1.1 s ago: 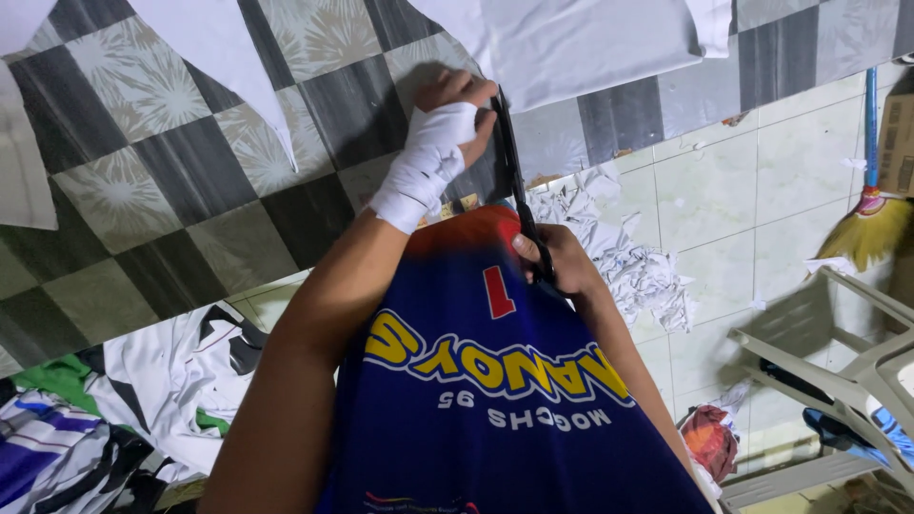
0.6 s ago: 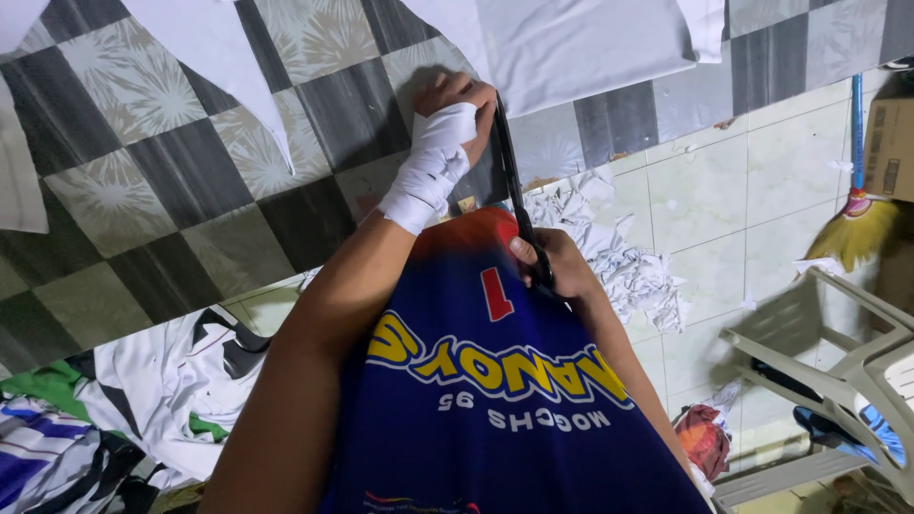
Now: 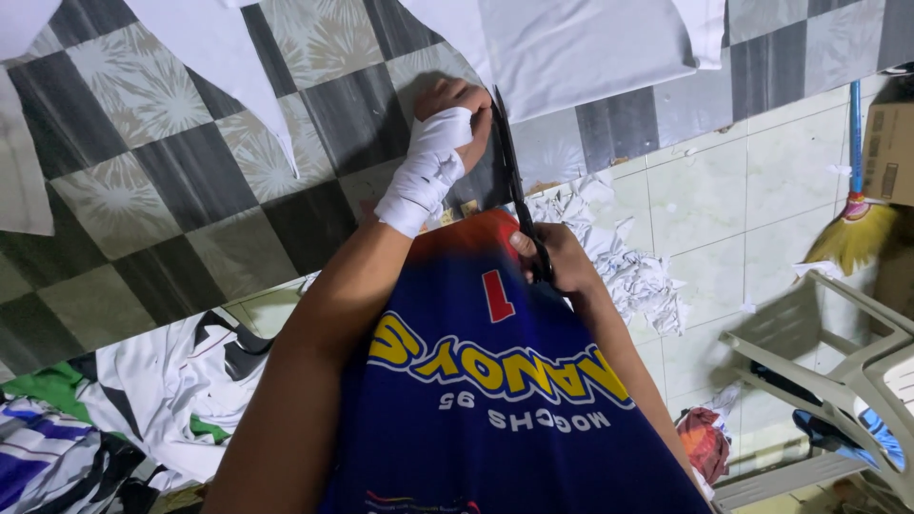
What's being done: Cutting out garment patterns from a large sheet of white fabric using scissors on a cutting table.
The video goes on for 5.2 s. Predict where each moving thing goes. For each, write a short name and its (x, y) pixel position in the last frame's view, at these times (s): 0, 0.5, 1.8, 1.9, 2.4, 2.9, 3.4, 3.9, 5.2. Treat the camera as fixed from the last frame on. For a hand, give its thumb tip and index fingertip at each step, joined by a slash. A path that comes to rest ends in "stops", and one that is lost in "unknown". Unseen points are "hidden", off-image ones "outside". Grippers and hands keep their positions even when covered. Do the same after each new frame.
black scissors: (517, 197) (517, 186) (515, 159) (516, 159) (510, 147) (507, 123) (502, 90) (497, 74) (791, 49)
left hand: (481, 108)/(484, 113) (482, 109)/(483, 115) (480, 104)/(490, 89) (480, 102)/(490, 91) (481, 103)/(494, 90) (484, 116)/(490, 91) (483, 107)/(488, 92) (482, 113)/(492, 90) (539, 141)/(528, 151)
right hand: (511, 259)/(517, 256) (509, 225)/(522, 250) (508, 204)/(527, 231) (506, 203)/(527, 230) (497, 193)/(517, 223) (497, 171)/(514, 203) (491, 144)/(510, 182) (486, 132)/(507, 170) (734, 81)/(747, 106)

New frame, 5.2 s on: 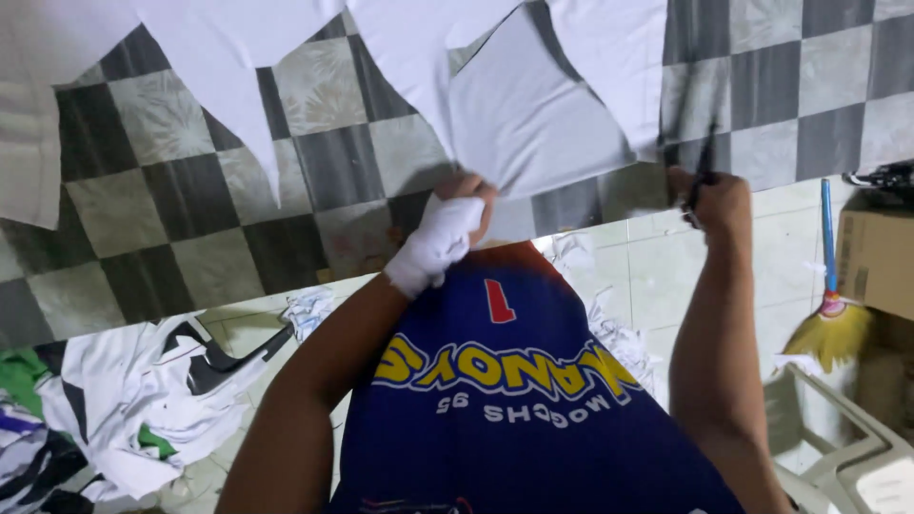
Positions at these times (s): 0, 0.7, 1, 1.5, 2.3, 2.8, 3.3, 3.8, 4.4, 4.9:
black scissors: (706, 154) (764, 120) stops
white fabric sleeve panel: (531, 117) (525, 151) (526, 160) (531, 180) (521, 214) (344, 261) outside outside outside outside
jagged white fabric strip: (386, 21) (386, 21) (386, 21) (386, 21) (386, 21) (386, 21) (386, 21) (386, 21) (365, 11) (403, 126)
left hand: (492, 202)/(483, 210) (432, 167)/(425, 146) (440, 204)/(438, 183) (437, 207)/(433, 201) (433, 220)/(432, 223) (216, 240)/(221, 226) outside outside outside (263, 183)/(258, 141)
right hand: (668, 174)/(680, 197) (582, 219)/(583, 236) (501, 239)/(499, 263) (519, 261)/(517, 269) (548, 288)/(548, 293) (444, 236)/(444, 237) outside outside outside (285, 218)/(288, 200)

